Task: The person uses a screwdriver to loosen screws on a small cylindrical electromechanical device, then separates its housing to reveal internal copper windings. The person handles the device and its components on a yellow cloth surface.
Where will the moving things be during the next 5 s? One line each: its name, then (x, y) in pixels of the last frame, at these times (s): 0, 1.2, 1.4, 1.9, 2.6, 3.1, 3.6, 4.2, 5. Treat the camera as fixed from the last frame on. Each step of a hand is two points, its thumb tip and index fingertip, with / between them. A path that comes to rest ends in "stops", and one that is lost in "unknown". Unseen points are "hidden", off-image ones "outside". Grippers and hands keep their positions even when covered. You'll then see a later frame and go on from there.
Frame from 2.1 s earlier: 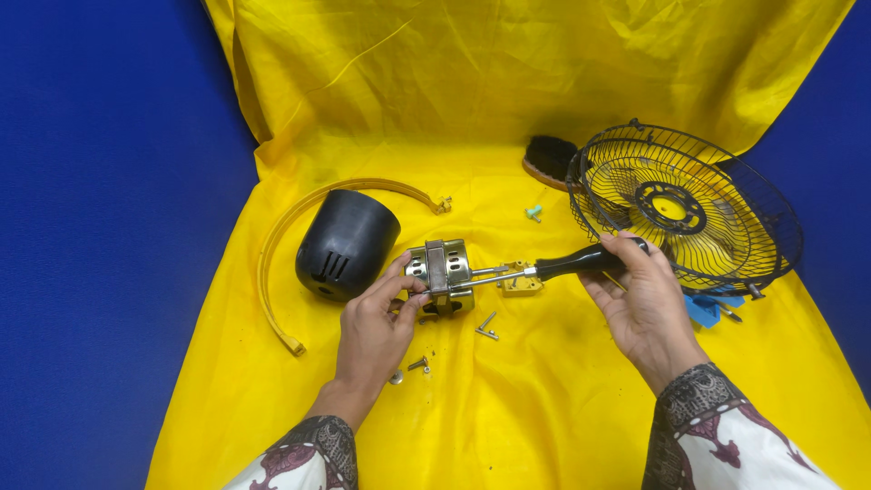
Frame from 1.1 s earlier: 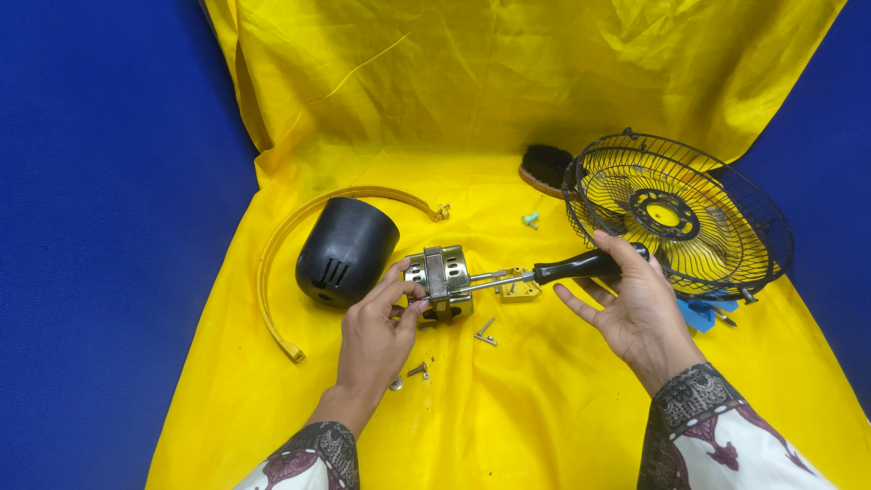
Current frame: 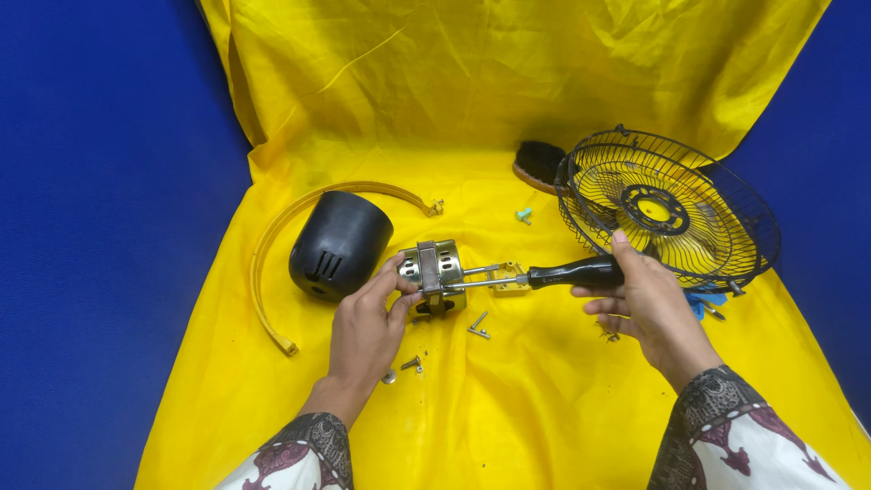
black-handled screwdriver: (547, 276) (549, 279) (547, 278) (548, 281) (554, 282) (570, 288) (607, 300) (619, 291) (584, 295)
perforated brass-toned motor front cover: (450, 275) (454, 274) (452, 273) (453, 275) (458, 275) (463, 279) (476, 276) (457, 274) (421, 236)
stator with copper windings: (429, 276) (433, 276) (432, 275) (433, 275) (436, 274) (444, 277) (456, 270) (437, 274) (420, 254)
perforated metal motor rear cover: (410, 274) (414, 273) (412, 272) (413, 272) (417, 269) (424, 273) (436, 265) (429, 274) (419, 287)
cylindrical rotor with steel shaft: (476, 271) (479, 271) (478, 270) (479, 270) (484, 273) (489, 278) (503, 284) (486, 264) (422, 216)
long thin motor bolt: (450, 289) (451, 288) (450, 286) (449, 288) (450, 290) (461, 292) (481, 293) (529, 268) (514, 247)
left hand: (414, 297)/(404, 292) (415, 295)/(407, 290) (414, 294)/(405, 289) (415, 295)/(406, 290) (420, 299)/(409, 296) (427, 301)/(419, 294) (488, 322)/(478, 282) (459, 312)/(446, 240) (377, 250)/(439, 252)
right hand: (618, 241)/(600, 268) (617, 239)/(605, 285) (604, 251)/(597, 272) (602, 254)/(596, 285) (612, 249)/(600, 250) (617, 268)/(605, 271) (657, 284)/(641, 288) (661, 285)/(646, 285) (569, 333)/(576, 305)

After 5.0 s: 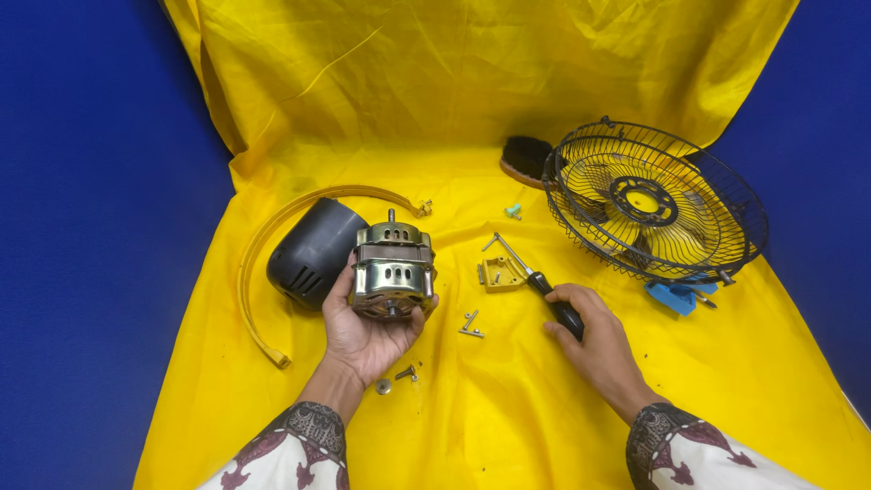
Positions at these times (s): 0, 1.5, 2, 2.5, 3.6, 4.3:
black-handled screwdriver: (543, 287) (568, 325) stops
perforated brass-toned motor front cover: (393, 237) (459, 276) (487, 251) (507, 244) (513, 280) (538, 272)
stator with copper windings: (393, 255) (434, 299) (461, 263) (475, 257) (480, 299) (490, 301)
perforated metal motor rear cover: (392, 287) (418, 321) (425, 301) (419, 302) (398, 295) (398, 295)
cylindrical rotor with steel shaft: (392, 218) hidden (431, 290) (422, 289) (410, 283) (410, 283)
left hand: (350, 253)/(413, 252) (422, 342)/(432, 262) (438, 317)/(430, 254) (405, 297)/(407, 263) (498, 338)/(469, 262) (486, 345)/(479, 264)
right hand: (548, 326)/(554, 298) (441, 320)/(463, 256) (463, 272)/(497, 236) (488, 259)/(490, 246) (498, 292)/(498, 274) (512, 294)/(565, 253)

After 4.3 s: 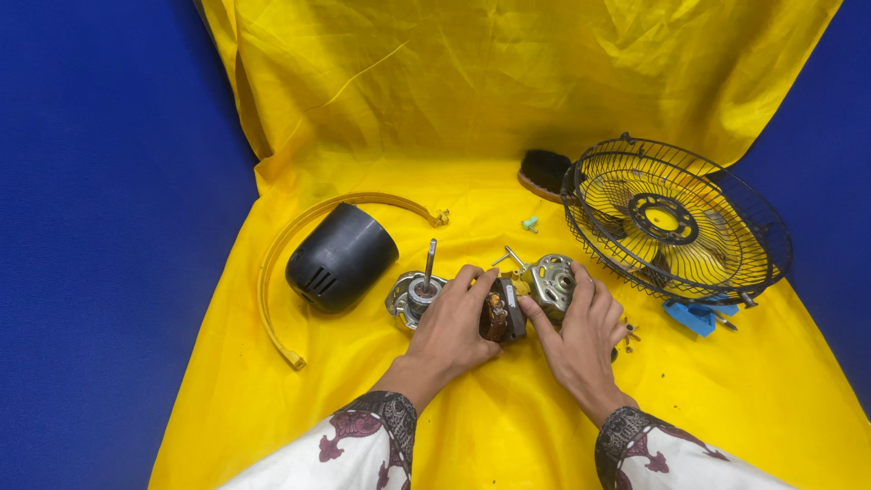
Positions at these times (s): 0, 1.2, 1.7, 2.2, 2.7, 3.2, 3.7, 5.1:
stator with copper windings: (502, 310) (498, 308) (473, 300) (463, 321) stops
perforated metal motor rear cover: (414, 301) (414, 301) (416, 304) (428, 286) (460, 275) (457, 275) (410, 279) (426, 295)
cylindrical rotor with steel shaft: (425, 290) (425, 290) (407, 296) (451, 283) (489, 273) (489, 271) (433, 284) (443, 310)
left hand: (497, 354)/(492, 273) (469, 339)/(494, 287) (439, 319)/(396, 278) (440, 325)/(462, 239) (435, 287)/(445, 232) (449, 282)/(442, 239) (433, 243)/(443, 262) (461, 262)/(467, 277)
right hand: (524, 305)/(578, 265) (498, 348)/(517, 276) (446, 313)/(457, 269) (469, 270)/(465, 291) (502, 258)/(481, 262) (496, 260)/(476, 262) (450, 273)/(440, 267) (458, 287)/(454, 322)

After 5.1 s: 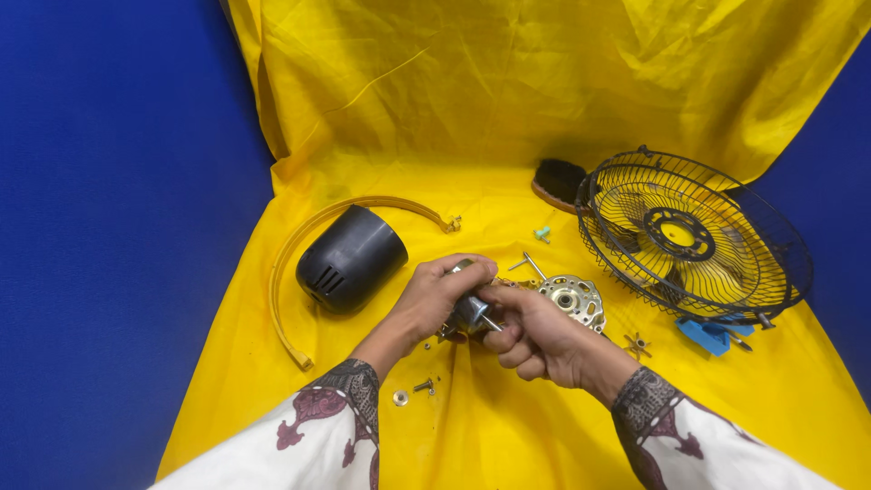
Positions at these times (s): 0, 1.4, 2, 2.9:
perforated metal motor rear cover: (457, 295) (461, 273) (457, 267) (463, 266)
cylindrical rotor with steel shaft: (471, 312) (486, 280) (479, 276) (476, 273)
left hand: (491, 265)/(494, 281) (469, 255)/(468, 267) stops
right hand: (485, 291)/(479, 326) (473, 298)/(498, 274) (464, 294)/(493, 280) (466, 295)/(502, 288)

